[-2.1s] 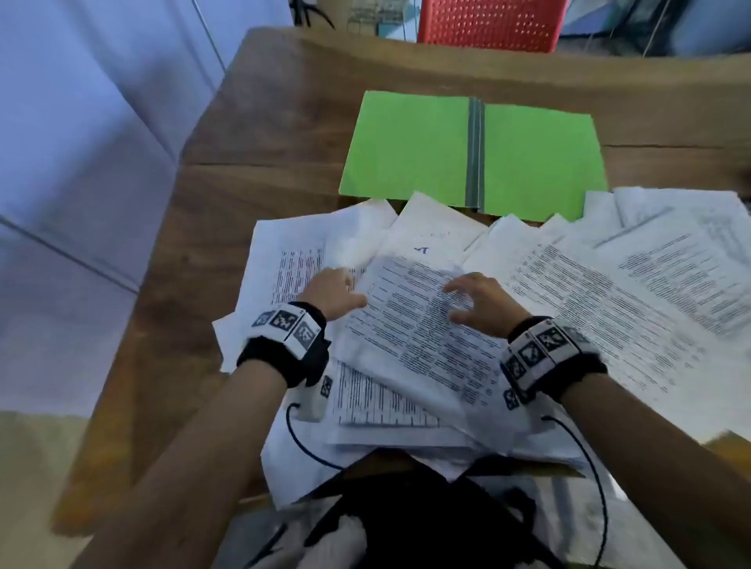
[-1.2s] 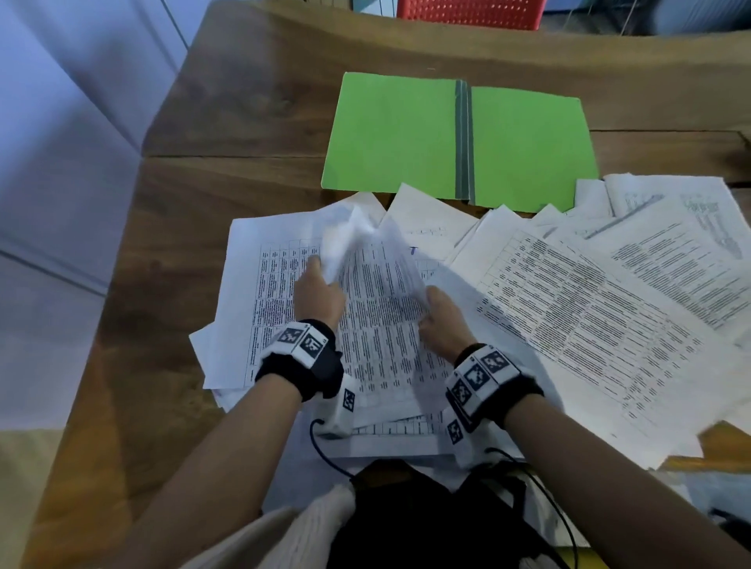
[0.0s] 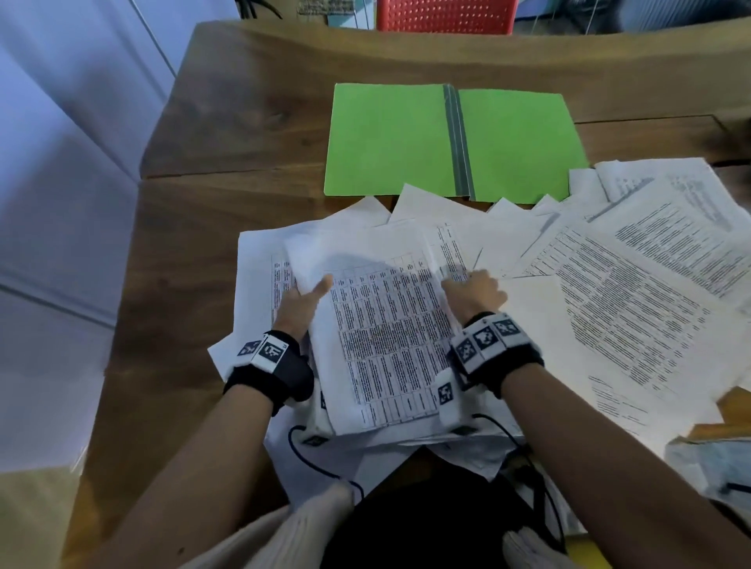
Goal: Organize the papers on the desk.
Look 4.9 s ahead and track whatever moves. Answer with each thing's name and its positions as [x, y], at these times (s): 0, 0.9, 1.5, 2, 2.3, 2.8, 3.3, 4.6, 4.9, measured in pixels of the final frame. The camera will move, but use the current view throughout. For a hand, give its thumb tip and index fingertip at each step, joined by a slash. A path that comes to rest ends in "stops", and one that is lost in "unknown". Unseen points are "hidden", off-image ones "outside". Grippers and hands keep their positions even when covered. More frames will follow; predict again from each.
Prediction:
stack of printed papers: [381, 328] [415, 143] [422, 220] [356, 172] [351, 281] [365, 365] [361, 335] [358, 261] [272, 199]
printed sheet with blank back: hidden [455, 379] [455, 379] [480, 385] [504, 318] [353, 292] hidden hidden hidden
left hand: [332, 272]/[328, 280] [329, 157]/[318, 163] [347, 213]/[345, 200] [292, 213]/[274, 212] [288, 300]/[294, 297] [282, 319]/[283, 321] [325, 316]/[296, 308] [291, 254]/[292, 249] [231, 189]/[246, 193]
right hand: [445, 282]/[461, 283] [497, 144]/[505, 132] [509, 173]/[553, 109] [476, 343]/[490, 294] [525, 261]/[530, 275] [460, 240]/[448, 236] [413, 290]/[430, 296] [364, 309]/[386, 328] [368, 208]/[393, 179]

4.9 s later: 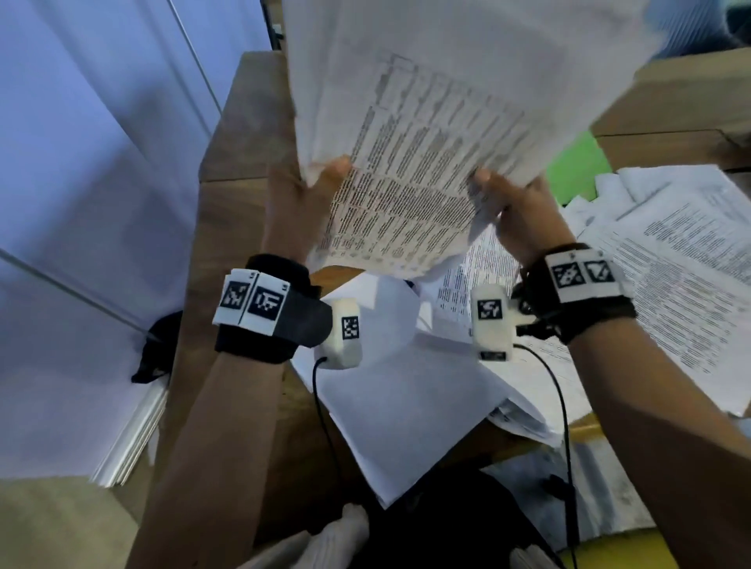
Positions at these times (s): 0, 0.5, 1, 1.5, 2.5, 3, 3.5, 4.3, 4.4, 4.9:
stack of printed papers: [440, 135] [413, 215] [400, 221] [415, 230] [440, 308] [423, 327] [423, 327] [423, 327] [447, 308] [425, 247]
printed sheet with blank back: [399, 393] [399, 393] [399, 393] [399, 393] [358, 204] [432, 216] [433, 166] [448, 289] [445, 301] hidden
left hand: [355, 154]/[368, 158] [344, 153]/[286, 114] [340, 193]/[342, 181] [371, 252]/[358, 239] [312, 160]/[305, 158] [363, 174]/[361, 171] [438, 203]/[415, 185] [374, 273]/[376, 265] [381, 295]/[384, 295] [391, 258]/[374, 276]
right hand: [458, 179]/[473, 159] [479, 166]/[550, 103] [444, 202]/[453, 223] [441, 266]/[450, 262] [472, 318]/[478, 333] [463, 220]/[479, 197] [399, 278]/[390, 244] [508, 280]/[506, 288] [501, 294]/[498, 302] [485, 257]/[479, 244]

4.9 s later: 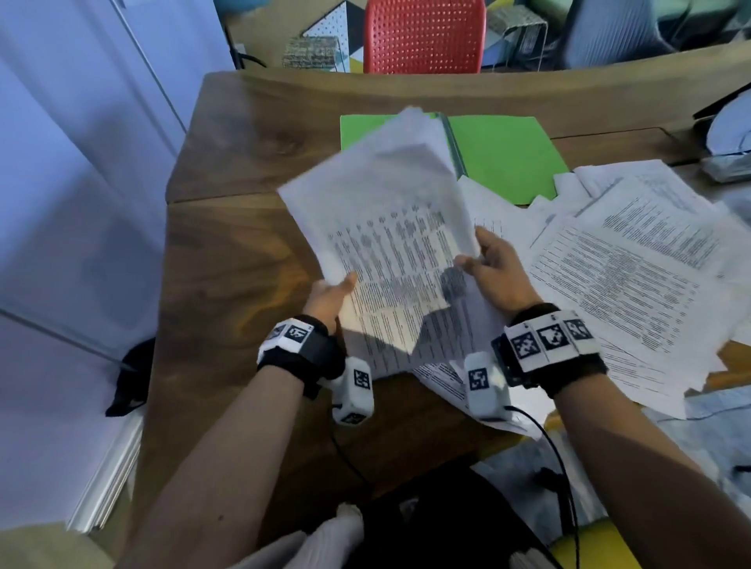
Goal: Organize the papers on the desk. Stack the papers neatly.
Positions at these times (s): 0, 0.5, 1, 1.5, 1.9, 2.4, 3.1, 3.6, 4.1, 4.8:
stack of printed papers: [393, 252] [385, 232] [389, 229] [285, 246] [291, 285] [281, 291] stops
paper stack marked admin: hidden hidden hidden hidden [607, 289] [607, 289] [575, 298] [563, 309] [543, 317] [524, 271]
left hand: [365, 266]/[351, 285] [316, 187]/[296, 162] [323, 239]/[311, 222] [224, 282]/[219, 281] [233, 311]/[227, 311] [369, 249]/[374, 254] [509, 304]/[469, 294] [490, 287]/[490, 293] [449, 302]/[383, 284] [434, 228]/[416, 229]
right hand: [454, 258]/[447, 246] [471, 227]/[498, 165] [448, 270]/[438, 252] [353, 292]/[357, 274] [357, 326]/[359, 294] [470, 265]/[471, 241] [576, 286]/[602, 250] [593, 256]/[590, 248] [574, 254]/[566, 253] [522, 221]/[508, 207]

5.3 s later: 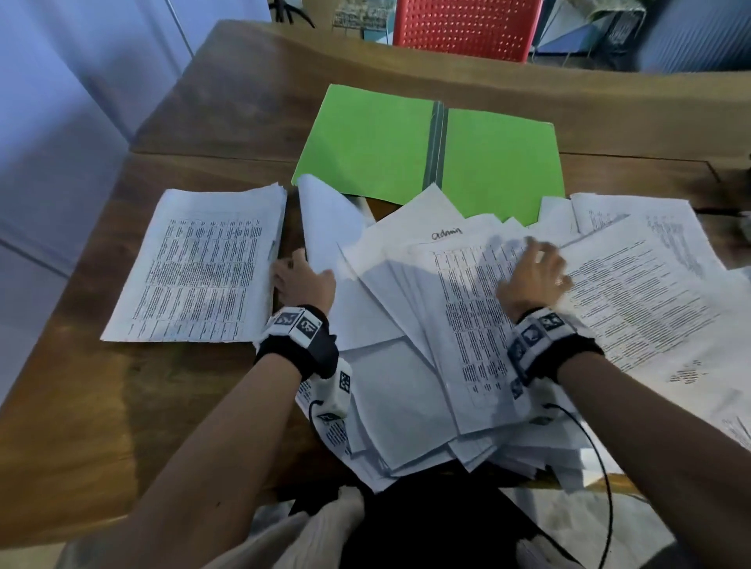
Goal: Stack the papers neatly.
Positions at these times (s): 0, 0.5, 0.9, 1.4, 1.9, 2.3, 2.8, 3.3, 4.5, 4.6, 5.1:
paper stack marked admin: [475, 317] [509, 306] [486, 304] [453, 300] [437, 339] [437, 339] [402, 286] [404, 276] [476, 215] [465, 258] [448, 296]
printed sheet with blank back: [340, 264] [313, 187] [309, 209] [368, 229] [372, 208] [378, 291] hidden hidden hidden hidden hidden
sheet with printed table: hidden [399, 292] [468, 137] [453, 297] hidden hidden hidden hidden hidden hidden hidden
few white printed sheets: hidden hidden hidden hidden hidden hidden [403, 415] [403, 415] [406, 370] [400, 369] [376, 338]
left hand: [325, 273]/[303, 254] [259, 216]/[267, 204] [271, 250]/[280, 249] [334, 265]/[348, 263] [373, 236]/[353, 247] [259, 227]/[315, 249] [355, 305]/[327, 295] [344, 269]/[343, 246] [350, 319]/[287, 307] [352, 322]/[301, 303] [351, 312]/[329, 292]
right hand: [506, 287]/[525, 245] [413, 298]/[409, 290] [492, 155]/[488, 134] [486, 279]/[508, 267] [416, 253]/[416, 259] [450, 263]/[439, 258] [463, 269]/[497, 272] [443, 294]/[463, 276] [520, 239]/[521, 242] [520, 265]/[525, 265] [495, 300]/[504, 303]

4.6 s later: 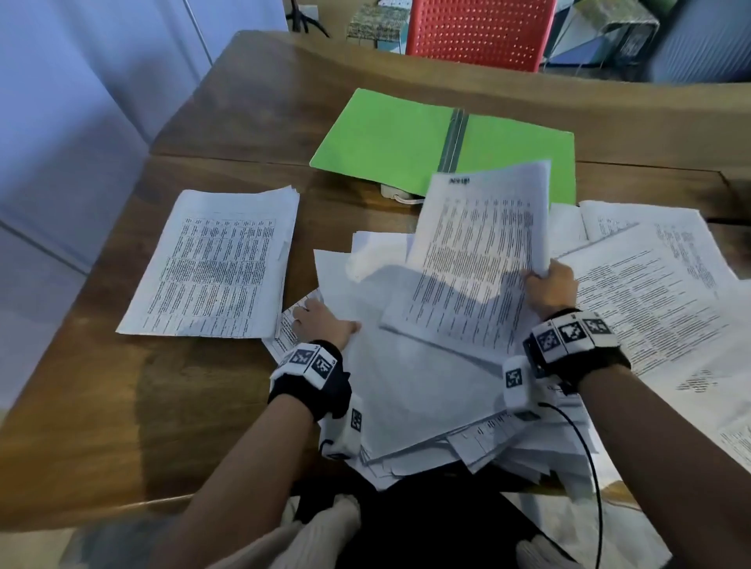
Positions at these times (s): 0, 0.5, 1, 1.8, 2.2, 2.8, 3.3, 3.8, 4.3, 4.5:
paper stack marked admin: [472, 260] [454, 298] [451, 302] [434, 322] [458, 287] [455, 291] [444, 261] [454, 194] [475, 250] [470, 295]
few white printed sheets: [405, 370] [382, 338] [324, 229] [411, 244] [346, 243] [449, 279] hidden hidden hidden hidden
left hand: [358, 321]/[309, 302] [358, 312]/[336, 291] [270, 178]/[258, 195] [398, 276]/[349, 247] [306, 259]/[311, 281] [442, 337]/[447, 333] [401, 253]/[374, 248] [400, 174]/[378, 152] [394, 265]/[389, 268] [403, 302]/[385, 295]
right hand: [527, 269]/[531, 269] [501, 303]/[510, 307] [512, 307]/[511, 302] [472, 239]/[480, 238] [514, 282]/[514, 294] [538, 258]/[525, 295] [506, 287]/[505, 283] [516, 205]/[530, 178] [527, 257]/[534, 258] [524, 303]/[536, 310]

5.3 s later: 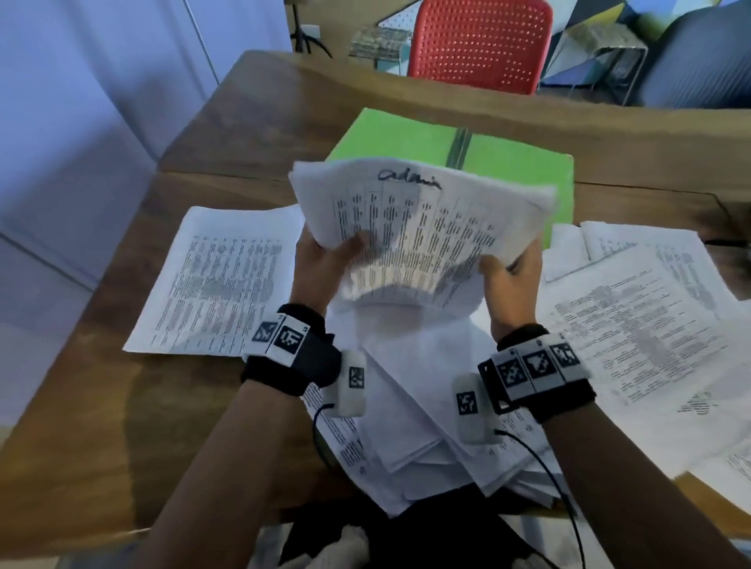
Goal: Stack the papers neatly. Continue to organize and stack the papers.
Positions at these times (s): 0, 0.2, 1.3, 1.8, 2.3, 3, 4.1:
paper stack marked admin: [417, 235] [415, 225] [227, 280] [214, 281] stops
bunch of printed sheets: hidden hidden [346, 348] [376, 367] [448, 347] [517, 310] [453, 357]
sheet with printed table: [628, 323] [628, 323] [628, 323] [628, 323] [628, 323] hidden [525, 284]
left hand: [371, 236]/[350, 214] [351, 244]/[346, 226] [176, 278]/[155, 265] [321, 270]/[330, 279] [417, 317]/[404, 323] [398, 307]/[398, 320] [413, 290]/[400, 305]
right hand: [479, 260]/[501, 220] [456, 261]/[466, 240] [280, 308]/[289, 299] [377, 377]/[405, 326] [483, 316]/[478, 332] [629, 272]/[701, 234] [518, 333]/[495, 328]

